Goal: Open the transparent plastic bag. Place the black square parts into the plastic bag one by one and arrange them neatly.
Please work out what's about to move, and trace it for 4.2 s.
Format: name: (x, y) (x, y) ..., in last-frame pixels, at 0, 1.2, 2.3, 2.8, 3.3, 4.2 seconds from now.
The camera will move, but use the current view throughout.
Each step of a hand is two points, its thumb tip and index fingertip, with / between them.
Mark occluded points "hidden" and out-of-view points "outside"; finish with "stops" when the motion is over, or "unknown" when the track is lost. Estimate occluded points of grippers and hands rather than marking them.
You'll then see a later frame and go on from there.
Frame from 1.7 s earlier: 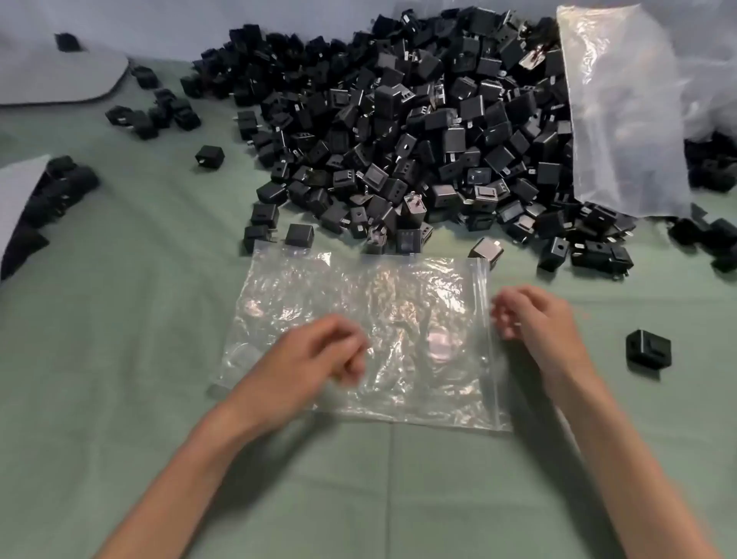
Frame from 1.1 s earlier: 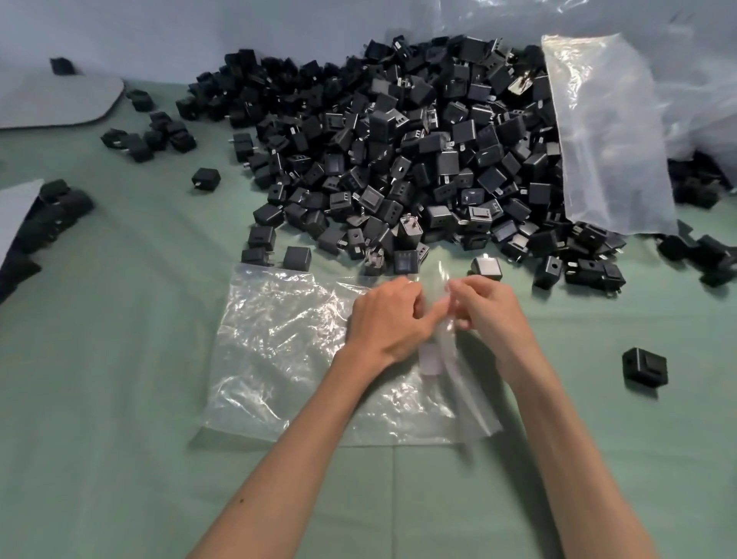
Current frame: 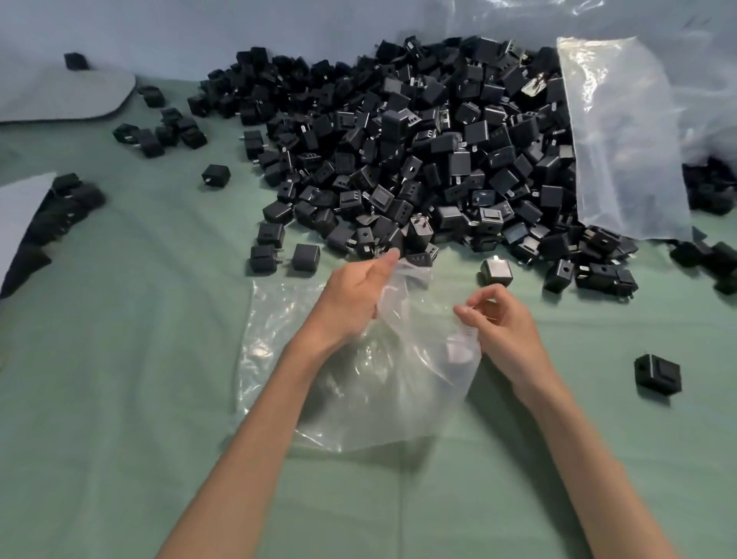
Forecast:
transparent zip bag: (357, 360) (317, 358) (324, 376) (380, 326) (468, 405) (448, 416)
black plug adapter: (418, 258) (418, 258) (443, 326) (417, 371) (394, 413) (308, 383)
left hand: (394, 249)/(373, 298) (416, 295)/(398, 333) (418, 294)/(406, 334) (534, 349)/(509, 376) (370, 337)/(355, 328) (302, 359)/(319, 361)
right hand: (454, 304)/(465, 305) (429, 262)/(437, 248) (446, 338)/(423, 299) unknown

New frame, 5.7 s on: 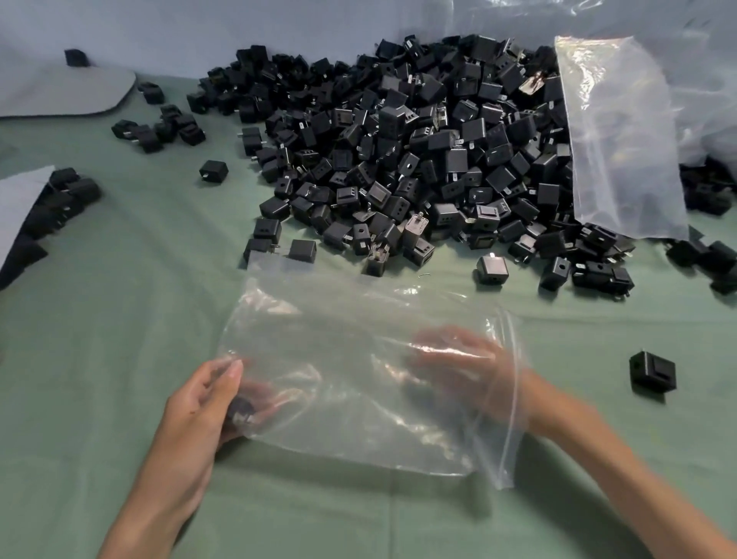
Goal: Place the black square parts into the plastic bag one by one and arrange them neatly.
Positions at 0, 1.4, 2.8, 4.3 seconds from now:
transparent zip bag: (374, 375) (377, 369) (394, 360) (393, 374)
black plug adapter: (240, 410) (242, 409) (260, 380) (251, 387)
black plug adapter: (416, 225) (469, 375) (275, 340) (261, 355)
left hand: (238, 367)/(254, 364) (238, 367)/(255, 368) (254, 323)/(276, 339) (257, 330)/(283, 345)
right hand: (440, 358)/(418, 348) (481, 371)/(454, 361) (287, 347)/(271, 330) (275, 360)/(271, 359)

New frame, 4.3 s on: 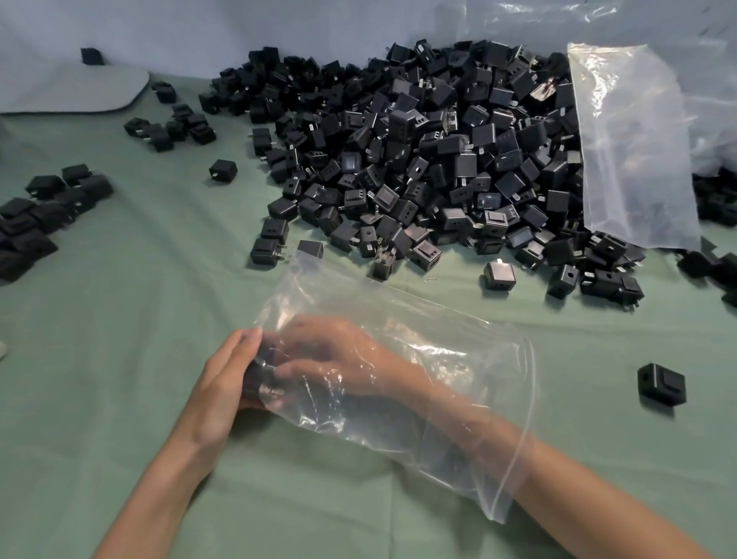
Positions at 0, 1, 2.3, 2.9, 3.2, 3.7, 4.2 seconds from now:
transparent zip bag: (397, 378) (355, 363) (373, 376) (377, 371) (373, 375) (374, 378) (367, 370)
black plug adapter: (254, 386) (228, 412) (233, 414) (232, 416) (225, 420) (225, 428) (229, 431)
black plug adapter: (265, 355) (223, 385) (234, 390) (236, 392) (228, 392) (229, 401) (232, 403)
black plug adapter: (499, 275) (499, 274) (331, 331) (245, 356) (233, 362) (234, 375) (235, 374)
left hand: (262, 330)/(287, 345) (234, 358)/(246, 374) (245, 360)/(253, 367) (251, 372)/(268, 363) (216, 347)/(263, 359) (236, 348)/(269, 347) (234, 354)/(257, 370)
right hand: (278, 360)/(274, 359) (505, 269)/(499, 256) (334, 340)/(315, 308) (269, 358)/(255, 339) (261, 359)/(244, 340) (248, 377)/(242, 356) (496, 323)/(487, 330)

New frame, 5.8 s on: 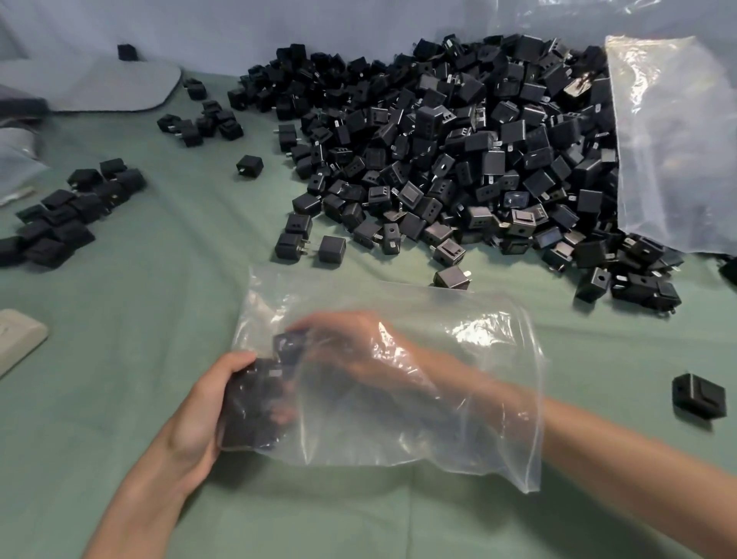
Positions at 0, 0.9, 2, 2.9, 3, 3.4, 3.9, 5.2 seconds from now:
transparent zip bag: (386, 375) (380, 376) (380, 388) stops
black plug adapter: (291, 347) (261, 346) (256, 349) (259, 343) (261, 343) (269, 327) (268, 323) (273, 345)
left hand: (256, 348)/(288, 378) (245, 332)/(285, 345) (245, 384)/(229, 362) (241, 407)/(237, 358) (242, 406)/(236, 356) (245, 408)/(233, 356) (244, 408)/(238, 358) (241, 406)/(240, 366)
right hand: (338, 344)/(318, 322) (280, 368)/(262, 330) (267, 367)/(260, 329) (282, 390)/(251, 336) (277, 396)/(245, 341) (280, 385)/(261, 332) (253, 391)/(254, 342) (272, 354)/(272, 330)

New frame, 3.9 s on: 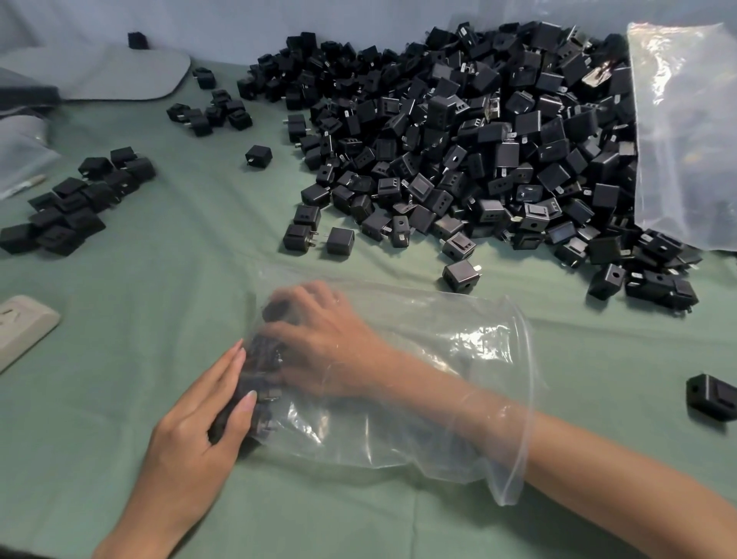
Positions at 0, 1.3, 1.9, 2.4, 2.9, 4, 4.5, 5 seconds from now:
black plug adapter: (276, 313) (282, 335) (276, 325) (261, 341) (268, 346) stops
black plug adapter: (461, 277) (461, 277) (461, 277) (461, 277) (461, 277) (459, 269) (553, 364) (443, 356)
left hand: (251, 397)/(245, 348) (249, 395)/(247, 356) (248, 393)/(248, 355) (240, 387)/(222, 341) (240, 369)/(266, 326) (255, 405)/(256, 321) (246, 369)/(261, 324) (257, 341)/(261, 314)
right hand: (260, 381)/(262, 332) (280, 345)/(280, 321) (285, 330)/(279, 308) (281, 340)/(267, 313) (282, 340)/(265, 320) (461, 275)/(458, 257) (538, 361)/(525, 359) (447, 374)/(422, 331)

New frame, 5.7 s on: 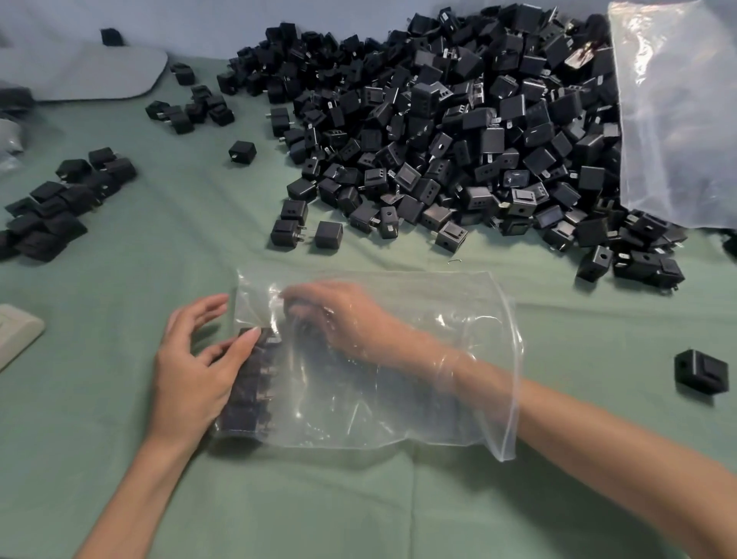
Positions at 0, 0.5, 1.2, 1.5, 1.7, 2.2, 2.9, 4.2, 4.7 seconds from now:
black plug adapter: (302, 311) (297, 318) (267, 314) stops
black plug adapter: (450, 236) (450, 236) (450, 236) (450, 236) (450, 236) (450, 236) (473, 245) (440, 331) (368, 307)
left hand: (255, 331)/(232, 300) (258, 334)/(240, 309) (256, 335)/(240, 309) (255, 330)/(247, 300) (262, 335)/(264, 314) stops
right hand: (300, 310)/(288, 294) (293, 326)/(282, 307) (289, 310)/(274, 289) (294, 318)/(291, 309) (287, 319)/(282, 318) (532, 311)/(500, 316) (463, 251)/(456, 241) (436, 343)/(409, 316) (375, 316)/(359, 290)

